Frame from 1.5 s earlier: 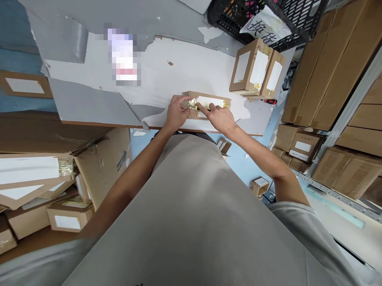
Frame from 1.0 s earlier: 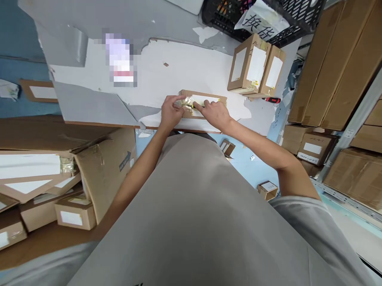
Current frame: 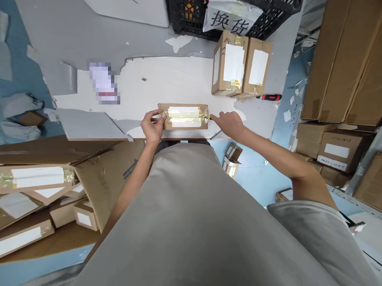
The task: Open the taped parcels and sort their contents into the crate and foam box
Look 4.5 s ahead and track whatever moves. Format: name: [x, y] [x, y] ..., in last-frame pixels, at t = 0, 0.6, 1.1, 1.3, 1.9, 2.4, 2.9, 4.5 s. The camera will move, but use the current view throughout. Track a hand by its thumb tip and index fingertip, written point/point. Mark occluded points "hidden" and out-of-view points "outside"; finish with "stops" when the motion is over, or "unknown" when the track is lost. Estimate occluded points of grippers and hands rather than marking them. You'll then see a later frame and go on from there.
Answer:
small taped cardboard parcel: [184, 116] [177, 117] [167, 119] [172, 118] [188, 117] [187, 117] [186, 118] [178, 119]
yellow and black utility knife: [212, 118] [212, 122] [204, 119] [203, 115] [211, 110] [176, 128] [172, 125] [203, 123]
left hand: [164, 113]/[161, 111] [158, 112]/[154, 112] [142, 109]/[140, 110] [150, 109]/[147, 109] [172, 108]/[172, 104] [176, 109]/[173, 106] [175, 110]/[173, 106] [172, 111]/[163, 104]
right hand: [222, 120]/[212, 116] [214, 123]/[208, 117] [198, 119]/[200, 124] [193, 117]/[197, 123] [203, 114]/[207, 117] [180, 136]/[178, 122] [175, 134]/[176, 118] [198, 128]/[203, 115]

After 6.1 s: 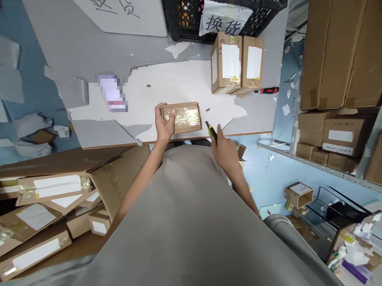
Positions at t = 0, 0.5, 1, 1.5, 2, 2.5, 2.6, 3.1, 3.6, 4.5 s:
small taped cardboard parcel: [181, 118] [168, 120] [191, 120] [191, 119] [191, 118] [191, 118] [191, 119] [191, 118] [189, 119] [197, 116]
yellow and black utility knife: [212, 133] [198, 118] [214, 117] [192, 122] [185, 122] [180, 121] [181, 121] [214, 117] [221, 117] [220, 113]
left hand: [175, 111]/[167, 104] [144, 113]/[140, 114] unknown
right hand: [213, 137]/[214, 126] [196, 113]/[196, 116] [214, 120]/[213, 120] [193, 124]/[190, 117] [188, 123]/[182, 119] [186, 120]/[179, 118] [186, 120]/[180, 118] [221, 117]/[214, 116] [230, 117]/[222, 116] [210, 114]/[215, 118]

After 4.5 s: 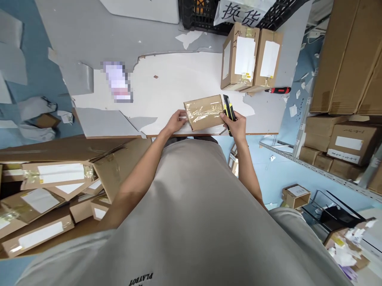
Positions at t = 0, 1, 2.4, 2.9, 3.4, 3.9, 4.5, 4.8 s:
yellow and black utility knife: [229, 111] [177, 129] [186, 132] [243, 127] [262, 118] [256, 117] [256, 128] [252, 117]
left hand: [189, 119]/[187, 113] [197, 106]/[192, 103] [193, 111]/[193, 107] [193, 107]/[190, 102] [198, 103]/[191, 98] [198, 104]/[192, 101] [198, 107]/[192, 102] [195, 105]/[188, 100]
right hand: [219, 111]/[223, 116] [199, 130]/[199, 118] [201, 139]/[199, 130] [225, 126]/[225, 118] [228, 123]/[225, 119] [225, 122]/[224, 114] [228, 137]/[229, 130] [236, 121]/[240, 115]

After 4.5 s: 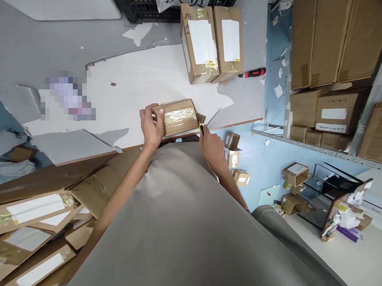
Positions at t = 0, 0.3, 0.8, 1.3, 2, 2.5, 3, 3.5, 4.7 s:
small taped cardboard parcel: [177, 118] [172, 118] [156, 121] [160, 118] [153, 113] [159, 112] [162, 116] [157, 112] [131, 123]
yellow and black utility knife: [201, 128] [214, 111] [214, 115] stops
green and pink product box: hidden hidden hidden hidden [167, 115] [167, 115] [164, 113] [164, 113] [162, 108]
left hand: [162, 109]/[159, 105] [158, 108]/[154, 104] [126, 118]/[129, 124] [147, 114]/[145, 117] [150, 134]/[151, 137] [162, 128]/[154, 117] [150, 120]/[146, 107] [160, 130]/[147, 98] [154, 128]/[129, 94]
right hand: [204, 135]/[206, 126] [214, 115]/[218, 107] [192, 108]/[188, 107] [188, 108]/[187, 106] [174, 103]/[176, 86] [187, 107]/[182, 88] [197, 107]/[195, 102] [183, 123]/[178, 112] [165, 121]/[173, 93]

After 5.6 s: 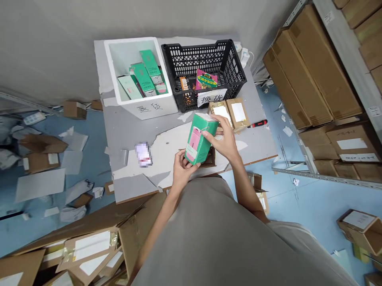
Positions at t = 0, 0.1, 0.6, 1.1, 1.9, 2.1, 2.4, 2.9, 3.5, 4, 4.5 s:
green and pink product box: [201, 139] [201, 138] [202, 142] [203, 140] [206, 143] [208, 143] [209, 146] [202, 144] [190, 160] [205, 131] [196, 138]
left hand: [201, 163]/[187, 152] [202, 164]/[187, 153] [196, 164]/[194, 155] [205, 163]/[192, 155] [203, 165]/[194, 154] [208, 167]/[195, 156] [204, 167]/[203, 159] [206, 166]/[191, 155] [191, 146]/[192, 148] [198, 152]/[192, 145] [193, 136]/[185, 136]
right hand: [203, 131]/[207, 115] [203, 127]/[204, 116] [207, 125]/[207, 118] [200, 128]/[207, 116] [208, 131]/[213, 121] [209, 131]/[214, 122] [213, 131]/[214, 123] [206, 131]/[209, 123] [188, 179]/[182, 177] [213, 115]/[212, 114] unknown

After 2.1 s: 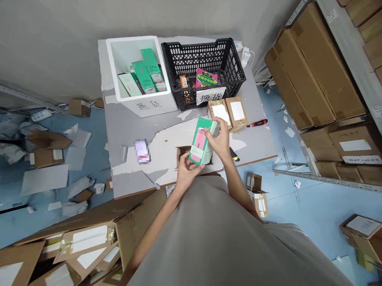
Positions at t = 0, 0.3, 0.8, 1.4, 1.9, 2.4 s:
green and pink product box: [204, 141] [205, 144] [198, 142] [186, 157] [201, 129] [191, 135]
left hand: [203, 164]/[191, 154] [199, 164]/[199, 157] [201, 164]/[187, 153] [187, 143]/[189, 146] [193, 149]/[188, 143] [187, 133]/[180, 133]
right hand: [205, 128]/[210, 119] [209, 128]/[211, 120] [202, 128]/[205, 121] [183, 176]/[176, 174] [209, 112]/[209, 112] unknown

